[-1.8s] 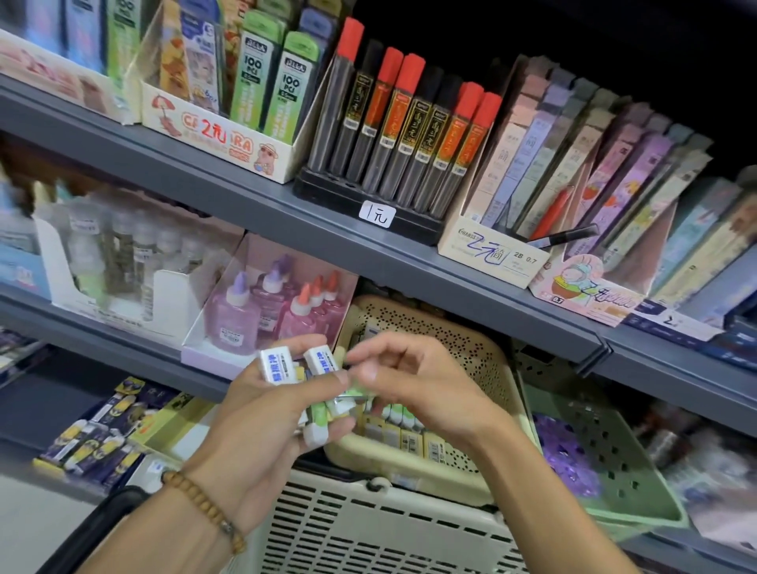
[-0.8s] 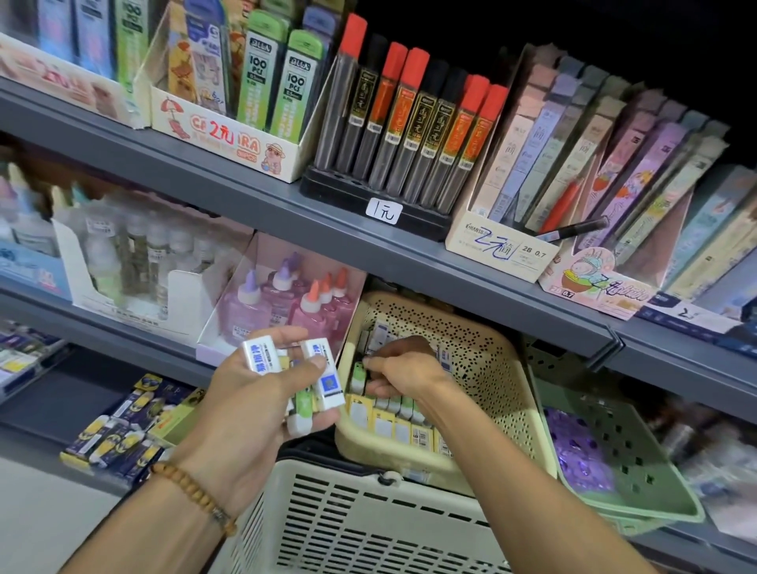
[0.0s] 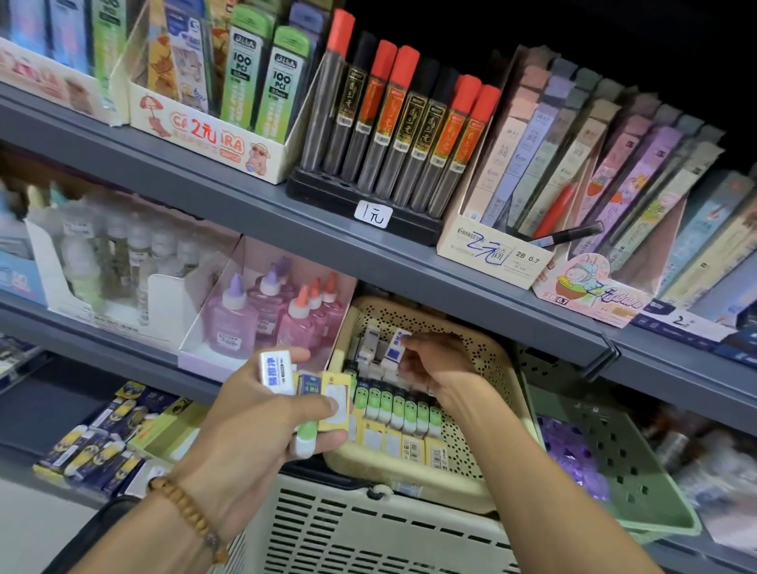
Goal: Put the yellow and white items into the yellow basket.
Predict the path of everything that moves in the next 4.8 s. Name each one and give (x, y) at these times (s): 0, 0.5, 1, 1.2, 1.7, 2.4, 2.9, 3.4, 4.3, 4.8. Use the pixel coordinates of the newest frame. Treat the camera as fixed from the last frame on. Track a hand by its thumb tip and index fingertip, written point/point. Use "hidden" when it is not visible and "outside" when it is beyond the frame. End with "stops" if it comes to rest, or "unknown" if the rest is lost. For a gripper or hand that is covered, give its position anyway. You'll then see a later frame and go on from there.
white eraser with blue label: (396, 349) (377, 346) hidden hidden hidden hidden hidden hidden hidden hidden
yellow eraser: (336, 400) (332, 393) (382, 379) (406, 417) hidden hidden hidden hidden hidden hidden
green and black eraser: (307, 424) (298, 423) (309, 420) (315, 416) (342, 421) (358, 387) hidden hidden hidden hidden
yellow eraser: hidden hidden (320, 394) (324, 390) (318, 419) (314, 390) (393, 384) (420, 450) hidden hidden
yellow eraser: hidden hidden hidden hidden hidden (290, 376) (306, 429) (324, 416) (442, 451) hidden
white eraser with blue label: (276, 373) (268, 370) (267, 370) (265, 372) (285, 383) (269, 372) (285, 382) (295, 418) (322, 423) (331, 407)
left hand: (337, 409)/(326, 355) (335, 395)/(319, 357) (328, 394)/(322, 362) (329, 399)/(328, 359) (363, 402)/(349, 374) (323, 400)/(328, 377) (343, 385)/(346, 385) (339, 380)/(346, 390) (357, 404)/(364, 398) (371, 408)/(385, 409)
right hand: (402, 342)/(400, 345) (389, 332)/(380, 342) (386, 371)/(386, 368) (411, 408)/(408, 407) (331, 474)/(319, 372) (351, 397)/(360, 361) (398, 367)/(386, 366) (406, 394)/(398, 398) (436, 474)/(425, 440) (367, 403)/(364, 406)

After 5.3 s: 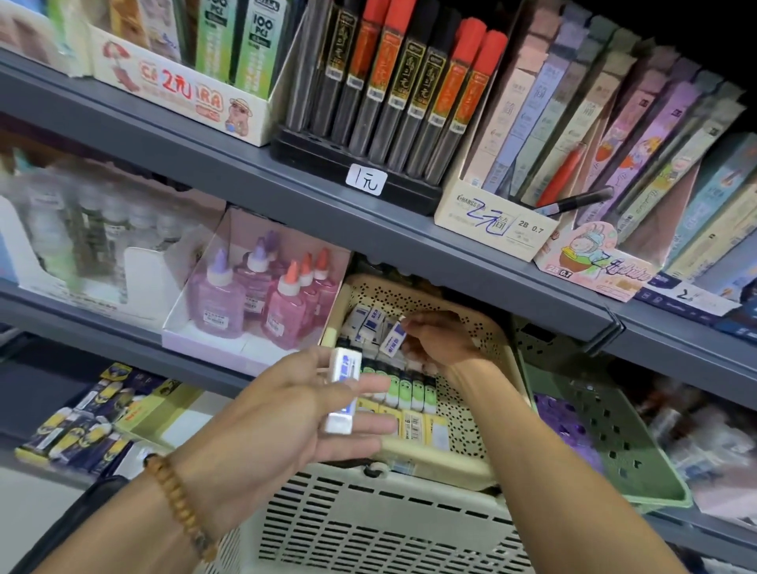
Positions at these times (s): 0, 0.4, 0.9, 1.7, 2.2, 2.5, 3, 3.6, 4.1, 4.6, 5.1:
white eraser with blue label: (343, 388) (340, 370) (341, 371) (401, 333) (400, 328) hidden hidden hidden hidden hidden hidden
left hand: (355, 380)/(366, 361) (352, 372)/(350, 367) (349, 380)/(346, 370) (358, 375)/(359, 355) (356, 368)/(358, 364) (362, 432)/(375, 411) outside outside outside outside outside
right hand: (406, 328)/(399, 329) (379, 353)/(382, 327) (345, 391)/(347, 327) (388, 354)/(390, 334) (415, 334)/(402, 325) (495, 380)/(481, 367) outside outside outside outside outside

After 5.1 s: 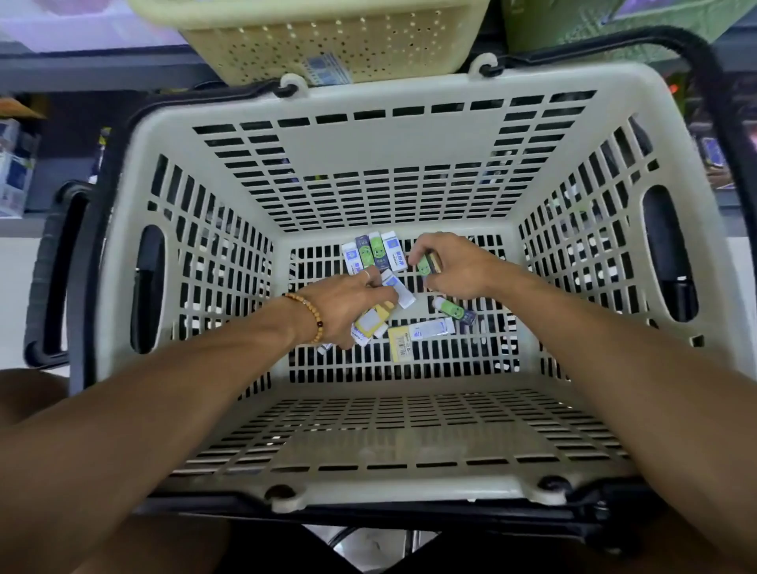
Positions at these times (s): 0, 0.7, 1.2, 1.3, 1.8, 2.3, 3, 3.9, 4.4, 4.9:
green and black eraser: (425, 265) (420, 237) (420, 159) (401, 104) outside outside outside hidden hidden hidden
yellow eraser: (435, 262) (410, 252) (366, 177) (310, 100) outside outside outside hidden hidden hidden
white eraser with blue label: hidden (383, 278) (354, 226) (336, 198) (133, 7) outside outside outside outside outside
white eraser with blue label: hidden hidden (353, 272) (337, 246) (157, 87) (50, 24) outside (89, 1) outside outside
green and black eraser: hidden hidden (308, 288) (289, 266) (109, 133) (7, 88) outside (37, 85) (58, 44) (47, 20)
yellow eraser: hidden (361, 267) (312, 220) (279, 192) (49, 16) outside outside outside outside outside
left hand: (348, 338)/(392, 297) (376, 313)/(391, 275) (360, 251)/(371, 211) (334, 220)/(354, 167) (123, 29)/outside outside outside outside outside outside
right hand: (430, 280)/(409, 264) (421, 256)/(400, 217) (416, 170)/(394, 130) (395, 120)/(373, 71) outside outside outside outside outside outside

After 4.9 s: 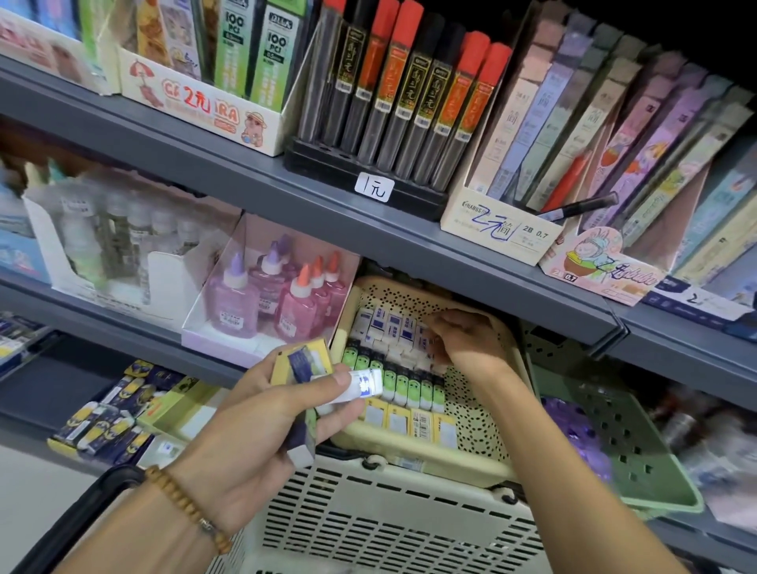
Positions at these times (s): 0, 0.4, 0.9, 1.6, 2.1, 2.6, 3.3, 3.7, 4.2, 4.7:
white eraser with blue label: (355, 386) (388, 363) (439, 343) hidden hidden hidden hidden hidden hidden hidden
yellow eraser: (317, 360) (332, 376) (356, 383) (355, 381) (375, 405) (377, 407) stops
green and black eraser: (302, 367) (322, 392) (340, 402) (336, 390) (320, 386) (337, 392) (403, 384) hidden hidden hidden
green and black eraser: (302, 437) (311, 445) (319, 458) (305, 467) (286, 436) (296, 440) (318, 411) (317, 401) (425, 365) (404, 380)
yellow eraser: (283, 368) (295, 374) (313, 375) (313, 375) (295, 362) (305, 374) (291, 361) (289, 355) (313, 367) (326, 392)
left hand: (349, 388)/(344, 364) (356, 371)/(355, 360) (361, 377)/(366, 370) (364, 385)/(369, 369) (344, 370)/(350, 362) (352, 383)/(363, 373) (329, 365)/(336, 338) (328, 349)/(326, 334) (340, 352)/(350, 356) (337, 392)/(340, 368)
right hand: (430, 317)/(422, 327) (398, 368)/(399, 367) (445, 329)/(441, 336) (366, 362)/(367, 356) (371, 385)/(368, 385) (348, 372)/(349, 375) (401, 355)/(394, 356) (318, 423)/(338, 400) (434, 362)/(437, 350) (403, 369)/(398, 355)

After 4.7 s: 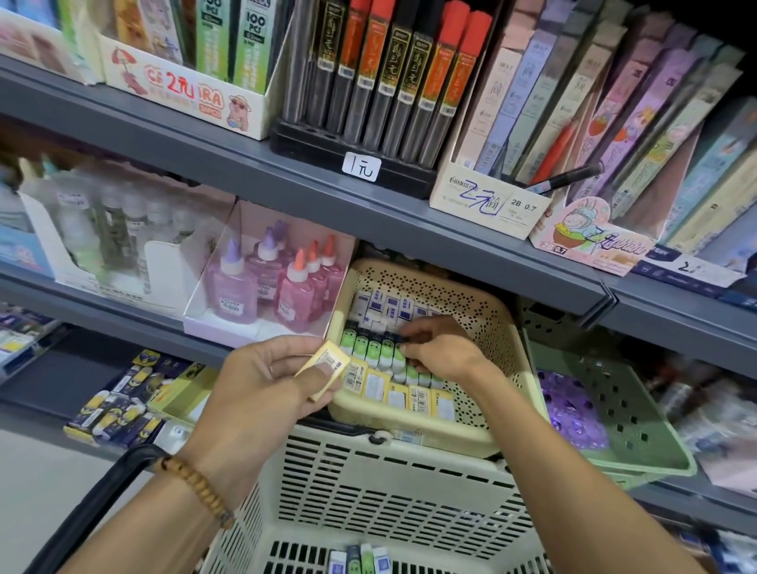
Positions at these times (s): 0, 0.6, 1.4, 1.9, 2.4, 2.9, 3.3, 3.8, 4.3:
yellow eraser: (323, 370) (376, 381) hidden hidden hidden hidden hidden hidden hidden
bunch of white and green erasers: (360, 560) (360, 560) (360, 560) (366, 568) outside outside outside outside outside
left hand: (334, 370)/(336, 347) (367, 380)/(369, 366) (383, 519)/(397, 506) outside/(339, 544) outside/(369, 541) outside/(340, 555) outside outside outside
right hand: (401, 348)/(396, 335) (381, 363)/(373, 358) (504, 436)/(495, 440) outside outside outside outside outside outside

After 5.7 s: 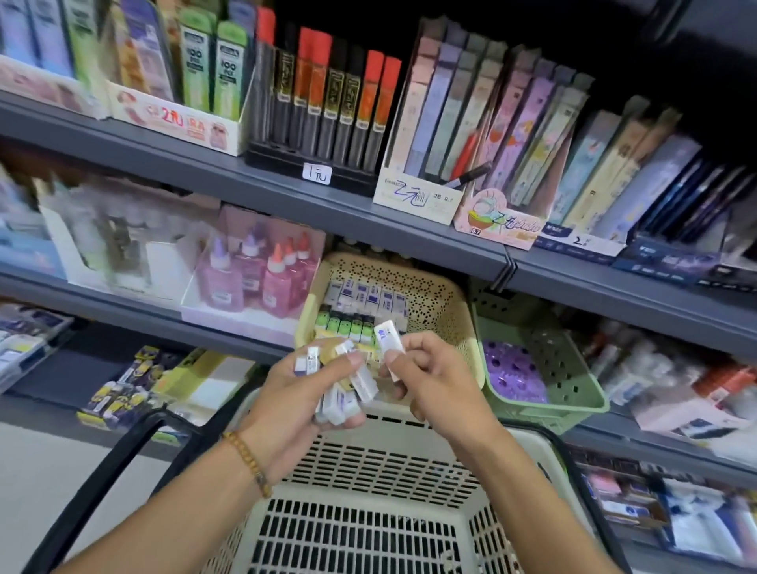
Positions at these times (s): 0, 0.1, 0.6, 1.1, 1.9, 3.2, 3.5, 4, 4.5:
bunch of white and green erasers: (337, 388) (314, 363) (266, 319) (271, 323) (281, 326) (263, 323) (262, 323) (266, 327) (291, 329)
yellow eraser: hidden hidden (255, 288) (261, 293) (274, 294) (269, 297) (270, 298) (286, 301) (392, 330)
white eraser with blue label: (389, 344) (376, 323) (337, 283) hidden hidden hidden hidden hidden hidden
white eraser with blue label: (358, 370) (335, 350) (287, 304) (293, 308) (301, 312) (339, 281) (349, 289) hidden hidden
left hand: (364, 366)/(363, 354) (339, 342)/(338, 331) (287, 293)/(292, 294) (293, 297)/(292, 294) (301, 298)/(299, 297) (287, 289)/(287, 295) (284, 288)/(286, 294) (290, 291)/(297, 292) (315, 309)/(322, 296)
right hand: (387, 351)/(386, 354) (377, 331)/(381, 344) (339, 276)/(344, 286) (383, 299)/(379, 295) (385, 314)/(383, 308) (333, 291)/(345, 285) (345, 293)/(353, 292) (326, 274)/(315, 270) (396, 326)/(396, 315)

